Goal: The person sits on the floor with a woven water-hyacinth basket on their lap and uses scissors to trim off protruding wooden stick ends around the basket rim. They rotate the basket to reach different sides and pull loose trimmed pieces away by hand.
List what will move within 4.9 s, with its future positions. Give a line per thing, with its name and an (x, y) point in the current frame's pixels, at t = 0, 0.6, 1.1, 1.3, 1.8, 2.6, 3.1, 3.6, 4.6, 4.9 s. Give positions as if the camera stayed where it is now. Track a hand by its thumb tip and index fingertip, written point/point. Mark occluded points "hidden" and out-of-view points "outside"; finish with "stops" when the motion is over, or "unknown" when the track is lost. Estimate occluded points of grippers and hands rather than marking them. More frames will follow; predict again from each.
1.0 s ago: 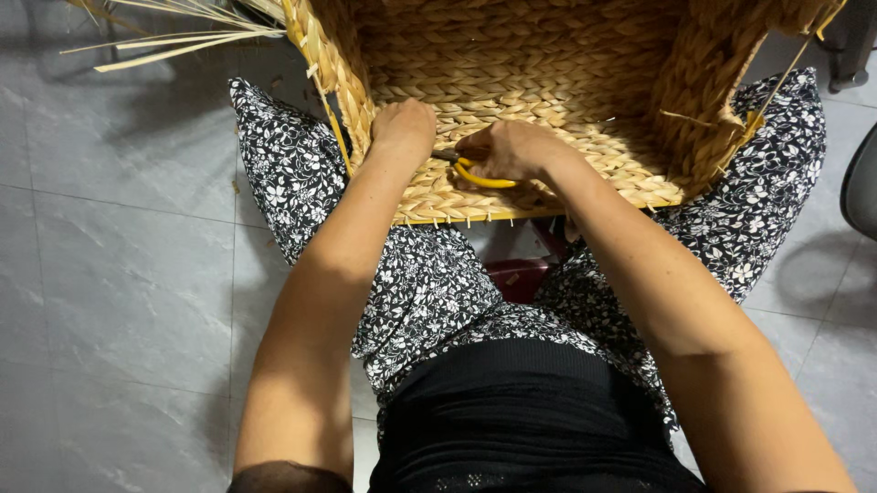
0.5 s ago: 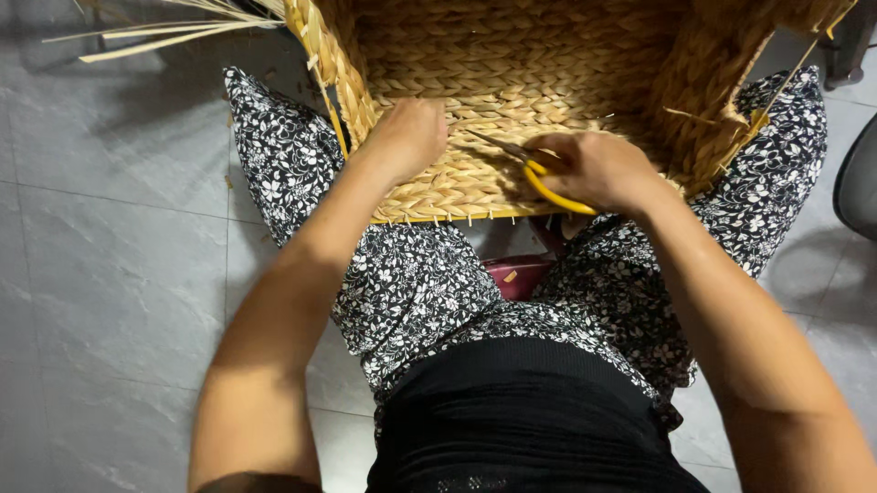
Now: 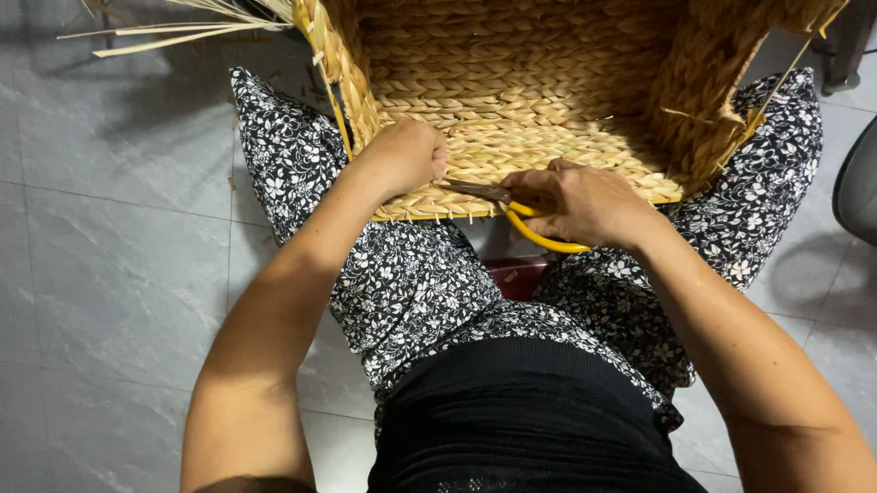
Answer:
yellow-handled scissors: (504, 200) (490, 198) (501, 213) (537, 194) (525, 191) (540, 186) (473, 186) (470, 192) (503, 178) (483, 180)
left hand: (434, 167)/(435, 170) (436, 173)/(438, 172) (427, 130)/(425, 135) (420, 141)/(416, 147) (412, 152)/(412, 149) (418, 161)/(411, 151) (416, 137)/(417, 137) (405, 118)/(410, 110) (414, 143)/(417, 141) (419, 143)/(423, 141)
right hand: (529, 234)/(512, 182) (500, 227)/(487, 179) (510, 231)/(495, 192) (543, 226)/(541, 180) (533, 222)/(524, 171) (548, 218)/(542, 165) (485, 217)/(474, 167) (484, 211)/(468, 178) (514, 204)/(506, 158) (492, 200)/(513, 171)

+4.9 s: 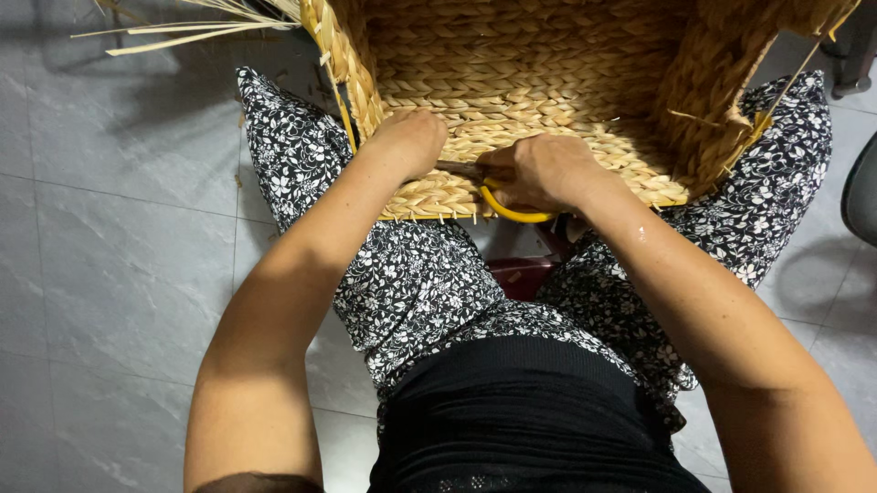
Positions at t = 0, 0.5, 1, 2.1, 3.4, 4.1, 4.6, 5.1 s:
yellow-handled scissors: (486, 179) (499, 185) (465, 204) (445, 202) (448, 198) (442, 201) (517, 175) (478, 187)
left hand: (424, 142)/(428, 141) (416, 115)/(415, 113) (389, 163)/(399, 149) (392, 175)/(399, 149) (394, 172)/(401, 147) (410, 166)/(407, 137) (410, 156)/(413, 147) (403, 167)/(408, 145)
right hand: (495, 200)/(516, 171) (503, 211)/(507, 180) (460, 251)/(477, 210) (444, 236)/(448, 199) (440, 230)/(453, 195) (444, 223)/(439, 193) (520, 198)/(523, 162) (488, 211)/(480, 166)

